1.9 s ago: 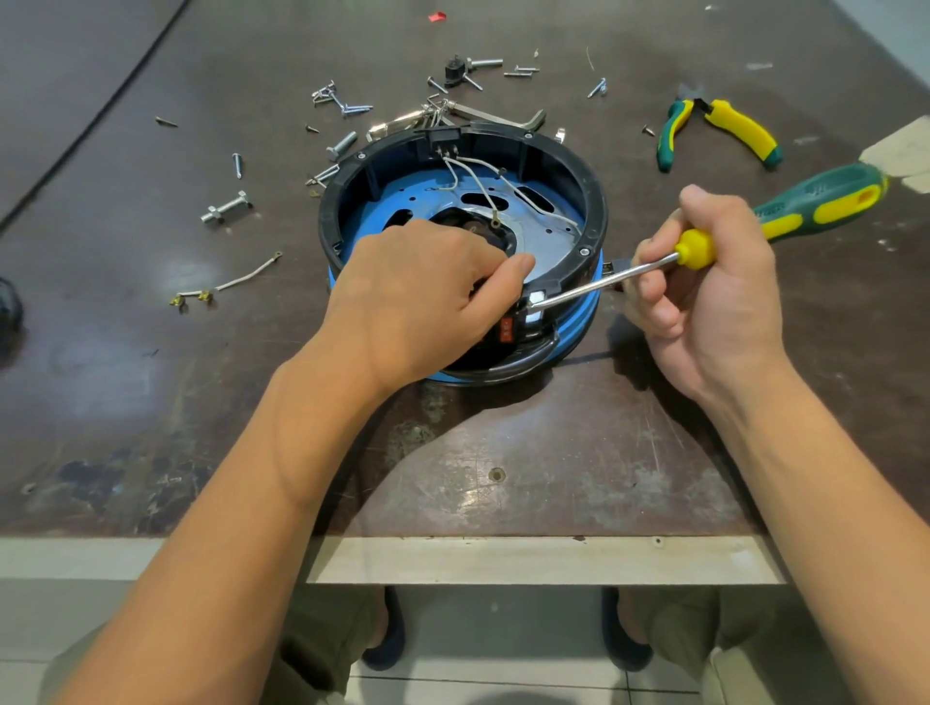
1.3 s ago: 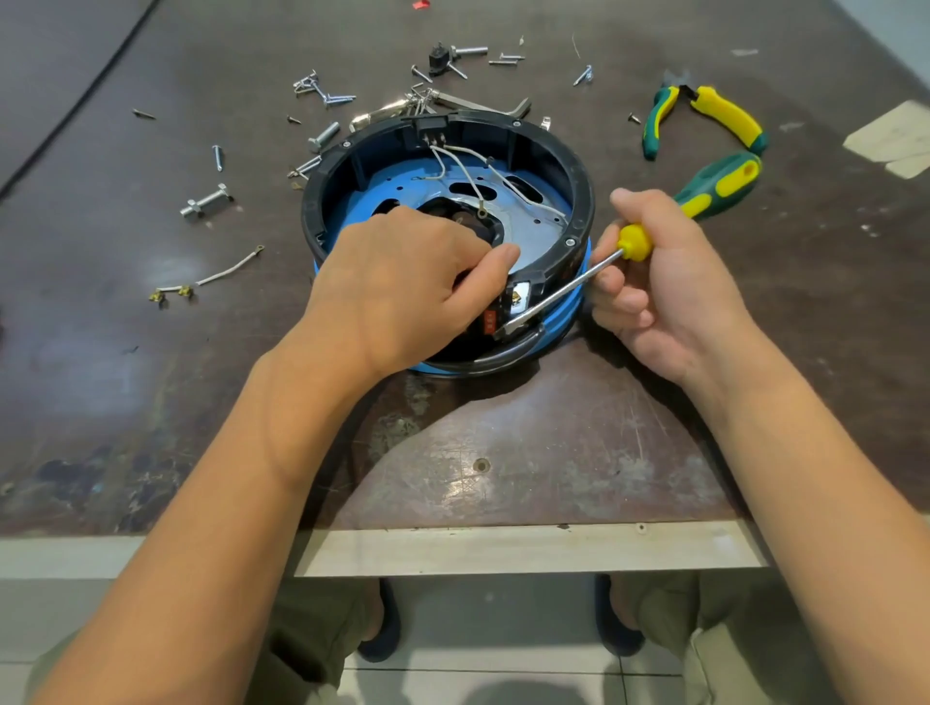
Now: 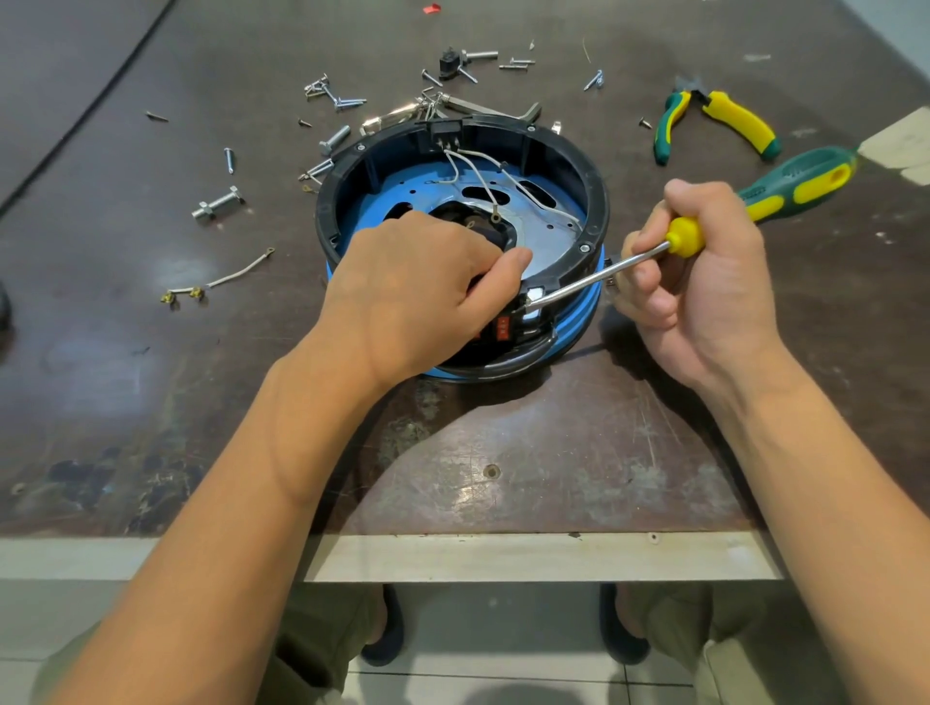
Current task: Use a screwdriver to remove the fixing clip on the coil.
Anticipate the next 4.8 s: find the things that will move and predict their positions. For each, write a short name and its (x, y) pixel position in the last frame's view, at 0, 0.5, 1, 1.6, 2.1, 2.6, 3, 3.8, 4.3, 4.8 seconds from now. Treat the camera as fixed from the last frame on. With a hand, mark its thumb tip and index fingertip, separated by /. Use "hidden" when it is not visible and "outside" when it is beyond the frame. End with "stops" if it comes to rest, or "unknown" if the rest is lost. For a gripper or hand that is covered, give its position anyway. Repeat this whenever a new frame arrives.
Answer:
green and yellow screwdriver: (684, 237) (674, 236) (673, 243) (776, 202) (591, 268) (589, 272) (663, 242) (763, 209) (697, 237) (690, 241)
round blue and black appliance base: (462, 246) (463, 246) (463, 245) (461, 242) (453, 226) (448, 224) (451, 225) stops
black and red rocker switch: (504, 326) (504, 326) (504, 326) (504, 326) (516, 300) (525, 279) (564, 267) (596, 309) stops
left hand: (525, 240)/(454, 300) (522, 239)/(449, 298) (522, 241)/(446, 298) (517, 230)/(452, 296) (520, 199)/(471, 271) (505, 186)/(487, 238) (502, 198)/(485, 243) (523, 280)/(488, 261) (515, 285)/(494, 270) (519, 289)/(489, 271)
right hand: (661, 187)/(653, 244) (647, 191)/(646, 243) (647, 188)/(630, 254) (878, 119)/(731, 151) (508, 286)/(560, 277) (522, 289)/(558, 284) (592, 247)/(621, 251) (753, 157)/(718, 201) (672, 183)/(656, 228) (664, 187)/(649, 234)

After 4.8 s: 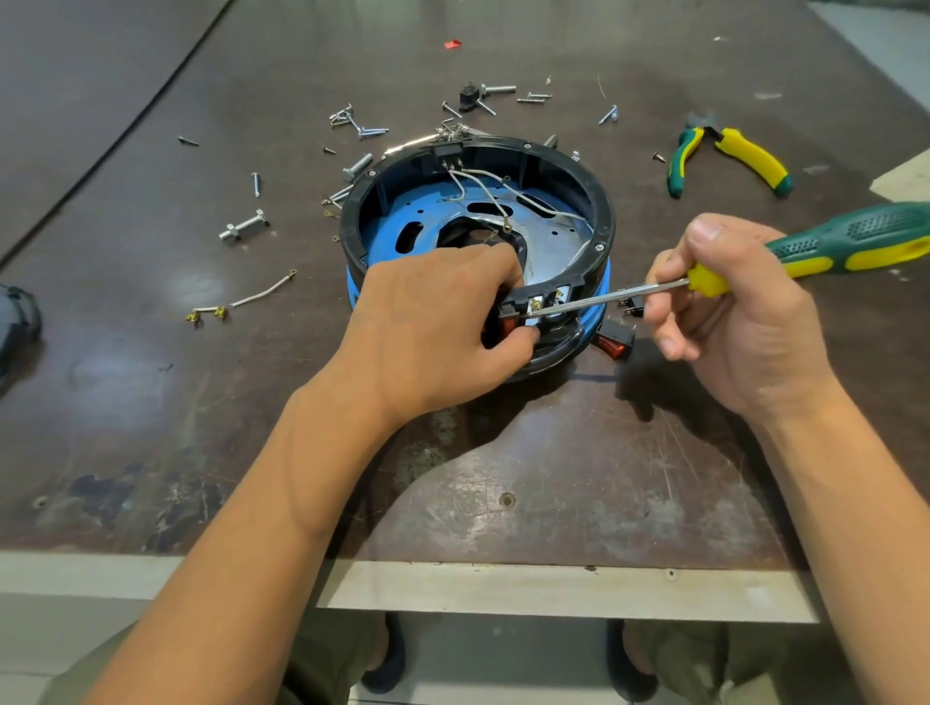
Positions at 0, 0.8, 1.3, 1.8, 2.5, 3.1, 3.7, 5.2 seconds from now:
green and yellow screwdriver: (709, 279) (678, 266) (686, 280) (652, 259) (683, 256) (692, 250) (672, 250) (674, 244)
left hand: (538, 320)/(508, 301) (574, 330)/(512, 307) (542, 270)/(500, 312) (541, 273)/(498, 313) (554, 280)/(507, 309) (556, 321)/(506, 306) (560, 311)/(502, 314) (569, 301)/(503, 313)
right hand: (683, 226)/(669, 271) (647, 224)/(649, 267) (664, 228)/(649, 278) (626, 214)/(626, 265) (657, 209)/(657, 257) (672, 203)/(664, 252) (645, 215)/(651, 255) (645, 210)/(654, 247)

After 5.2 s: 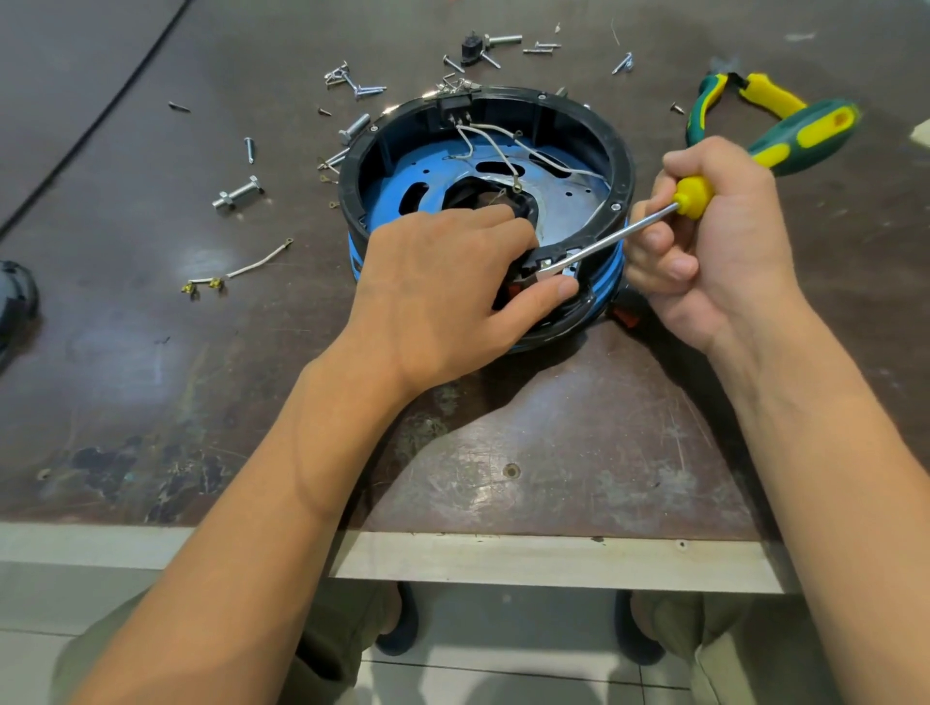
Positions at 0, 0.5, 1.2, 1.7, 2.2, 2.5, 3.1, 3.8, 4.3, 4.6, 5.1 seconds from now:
green and yellow screwdriver: (693, 196) (715, 218) (672, 224) (709, 212) (689, 208) (687, 211) (697, 205) (695, 210) (723, 184) (680, 178) (608, 234)
round blue and black appliance base: (487, 218) (488, 220) (491, 221) (491, 220) (491, 221) (493, 218) (492, 218) (494, 219) (490, 218) (487, 209) (490, 193)
black and red rocker switch: (517, 286) (517, 286) (517, 286) (517, 286) (517, 286) (517, 286) (517, 286) (517, 286) (517, 286) (517, 286) (545, 242)
left hand: (577, 261)/(507, 277) (577, 282)/(509, 276) (578, 243)/(517, 273) (545, 221)/(523, 259) (537, 208)/(490, 269) (540, 210)/(489, 271) (538, 207)/(500, 273) (538, 208)/(491, 272) (535, 257)/(525, 225) (484, 285)/(507, 240) (505, 263)/(514, 216)
right hand: (662, 160)/(671, 199) (707, 149)/(676, 220) (648, 171)/(651, 228) (698, 140)/(672, 214) (665, 150)/(659, 213) (664, 156)/(657, 220) (671, 154)/(670, 209) (673, 158)/(670, 213) (695, 108)/(644, 141) (625, 145)/(625, 164) (537, 255)/(580, 243)

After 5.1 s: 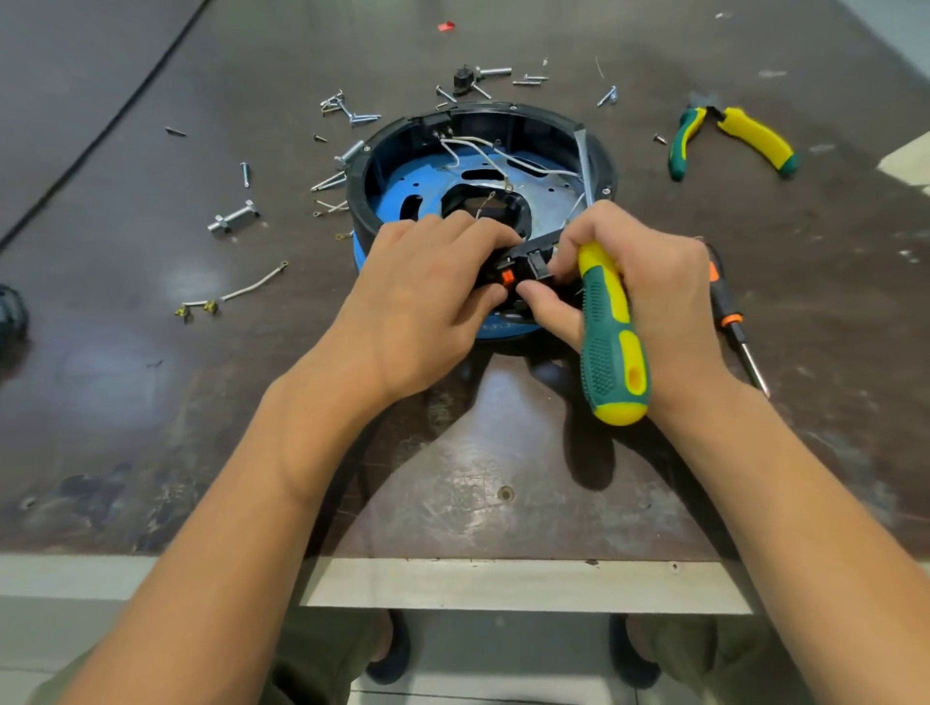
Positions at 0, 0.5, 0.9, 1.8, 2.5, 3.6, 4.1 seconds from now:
green and yellow screwdriver: (596, 262) (694, 210) (737, 205) (719, 239) (724, 244) (711, 240) (662, 229)
round blue and black appliance base: (482, 221) (479, 221) (480, 220) (498, 232) stops
black and red rocker switch: (536, 270) (618, 271) (651, 311) (651, 311) (651, 311) (651, 311) hidden
left hand: (497, 288)/(506, 242) (502, 285)/(497, 196) (516, 288)/(504, 244) (508, 298)/(506, 264) (509, 298)/(507, 261) (505, 299)/(516, 256) (513, 297)/(523, 259)
right hand: (528, 281)/(570, 269) (636, 230)/(652, 225) (735, 147)/(672, 182) (724, 154)/(656, 226) (735, 150)/(660, 231) (702, 162)/(660, 244) (650, 160)/(631, 240)

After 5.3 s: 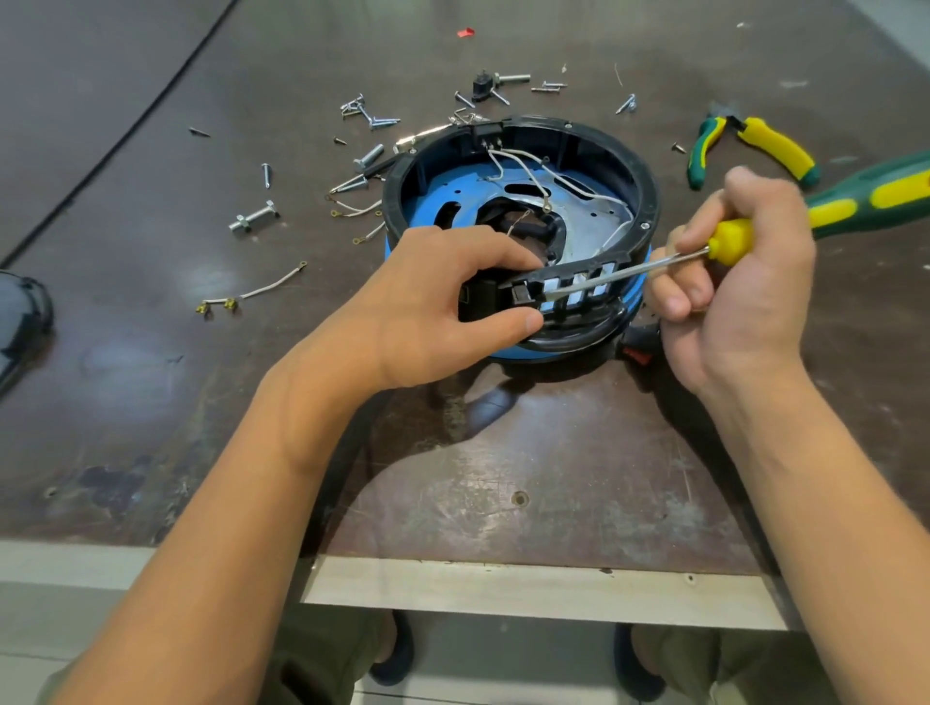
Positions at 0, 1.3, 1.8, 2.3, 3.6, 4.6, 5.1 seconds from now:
green and yellow screwdriver: (731, 241) (650, 289) (753, 254) (658, 292) (701, 275) (798, 327) (809, 474)
round blue and black appliance base: (520, 238) (533, 228) (533, 226) (534, 238) (538, 264) (466, 260) (502, 295)
black and red rocker switch: (523, 295) (567, 289) (675, 279) hidden hidden hidden (727, 306)
left hand: (537, 308)/(544, 268) (598, 326)/(580, 237) (507, 298)/(488, 262) (605, 331)/(585, 244) (617, 360)/(541, 332) (545, 340)/(530, 282) (578, 360)/(564, 296)
right hand: (718, 181)/(698, 244) (582, 302)/(601, 305) (692, 269)/(708, 269) (598, 299)/(626, 292) (661, 249)/(652, 269) (804, 263)/(724, 282) (804, 409)/(723, 433)

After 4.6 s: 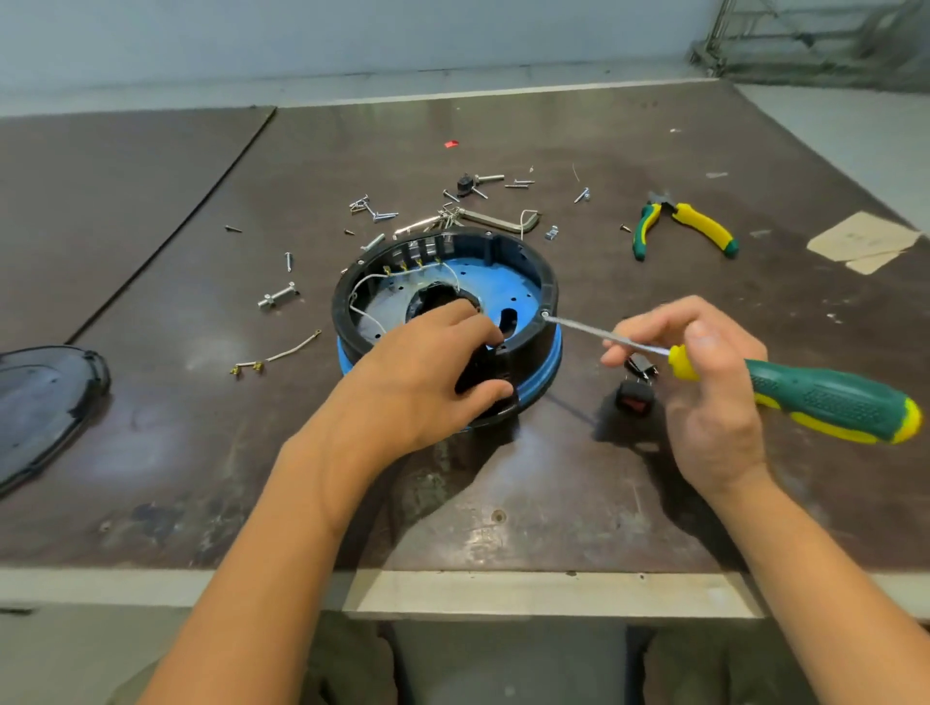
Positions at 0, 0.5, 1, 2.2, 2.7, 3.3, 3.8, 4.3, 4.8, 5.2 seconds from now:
green and yellow screwdriver: (686, 363) (703, 472) (674, 475) (641, 468) (602, 475) (625, 468) (608, 358) (589, 420) (570, 310) (537, 378)
round blue and black appliance base: (448, 324) (474, 349) (480, 348) (475, 353) (475, 354) (475, 355) (470, 352) (473, 354) (471, 339) (474, 345)
black power socket with white wires: (462, 226) (462, 226) (462, 226) (462, 226) (535, 365) (537, 364) (528, 357) (519, 349) (424, 245) (244, 280)
left hand: (511, 383)/(499, 339) (534, 397)/(522, 348) (542, 380)/(537, 355) (520, 396)/(529, 335) (512, 409)/(534, 328) (524, 388)/(538, 329) (531, 368)/(540, 323) (529, 362)/(538, 320) (414, 246)/(415, 188) (217, 300)/(192, 230)
right hand: (683, 317)/(632, 333) (692, 422)/(641, 445) (555, 497)/(617, 482) (593, 435)/(580, 481) (555, 450)/(570, 500) (582, 454)/(593, 496) (559, 360)/(579, 406) (549, 405)/(552, 435) (524, 312)/(546, 319) (478, 410)/(519, 381)

